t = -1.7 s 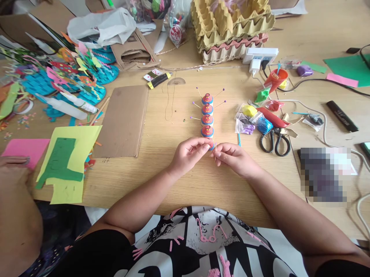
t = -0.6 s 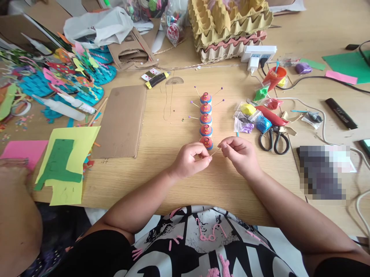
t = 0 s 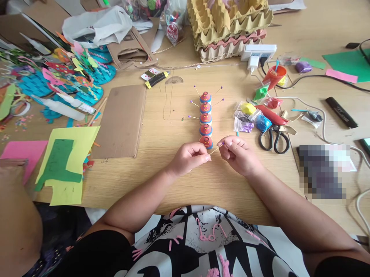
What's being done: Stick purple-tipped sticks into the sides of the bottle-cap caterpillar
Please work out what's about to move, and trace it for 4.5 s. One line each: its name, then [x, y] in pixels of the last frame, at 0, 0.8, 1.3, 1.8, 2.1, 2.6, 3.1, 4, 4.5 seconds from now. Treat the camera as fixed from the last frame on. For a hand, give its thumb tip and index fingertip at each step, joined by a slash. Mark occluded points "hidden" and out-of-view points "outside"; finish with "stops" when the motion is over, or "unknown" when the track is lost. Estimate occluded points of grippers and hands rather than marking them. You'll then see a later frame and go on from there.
purple-tipped wooden stick: [215, 150] [216, 146] [215, 148] [216, 145] [216, 147] [217, 150] [220, 146] [222, 119] [218, 112]
left hand: [211, 156]/[207, 161] [211, 153]/[208, 158] [211, 153]/[207, 159] [205, 145]/[207, 151] [210, 149]/[209, 151] [213, 152]/[208, 154] [212, 150]/[209, 151] [189, 126]/[182, 111] [199, 124]/[195, 105]
right hand: [226, 140]/[222, 148] [225, 141]/[220, 143] [214, 149]/[217, 150] [221, 142]/[224, 146] [219, 144]/[223, 148] [219, 145]/[224, 150] [225, 140]/[230, 147] [223, 115]/[230, 120] [218, 110]/[221, 114]

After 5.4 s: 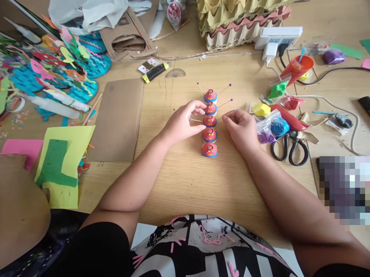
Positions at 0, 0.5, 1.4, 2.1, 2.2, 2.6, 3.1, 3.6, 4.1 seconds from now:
left hand: [203, 127]/[206, 108] [202, 124]/[214, 112] [204, 122]/[212, 115] [205, 122]/[212, 117] [205, 122]/[212, 117] [204, 122]/[211, 118] [204, 122]/[210, 120] [205, 120]/[209, 121] [207, 119]/[209, 122]

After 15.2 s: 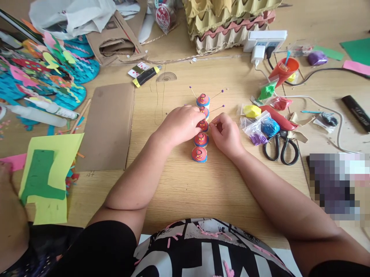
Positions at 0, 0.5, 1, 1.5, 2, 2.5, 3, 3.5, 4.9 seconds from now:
right hand: [211, 125]/[214, 126] [210, 126]/[212, 128] [211, 126]/[212, 128] [209, 125]/[212, 129] [210, 126]/[212, 127] [211, 126]/[213, 124] [210, 124]/[212, 125] [210, 124]/[211, 125] [224, 114]/[225, 112]

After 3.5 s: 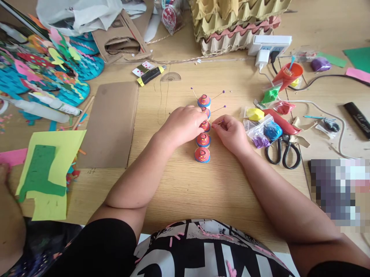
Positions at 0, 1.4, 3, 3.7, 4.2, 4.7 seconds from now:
left hand: [201, 126]/[202, 124] [200, 127]/[203, 123] [212, 168]/[212, 166] [216, 177]/[211, 174] stops
right hand: [213, 125]/[214, 126] [229, 116]/[229, 114] [243, 155]/[215, 159] [285, 98]/[281, 96] [296, 49]/[304, 56] [309, 26]/[311, 60]

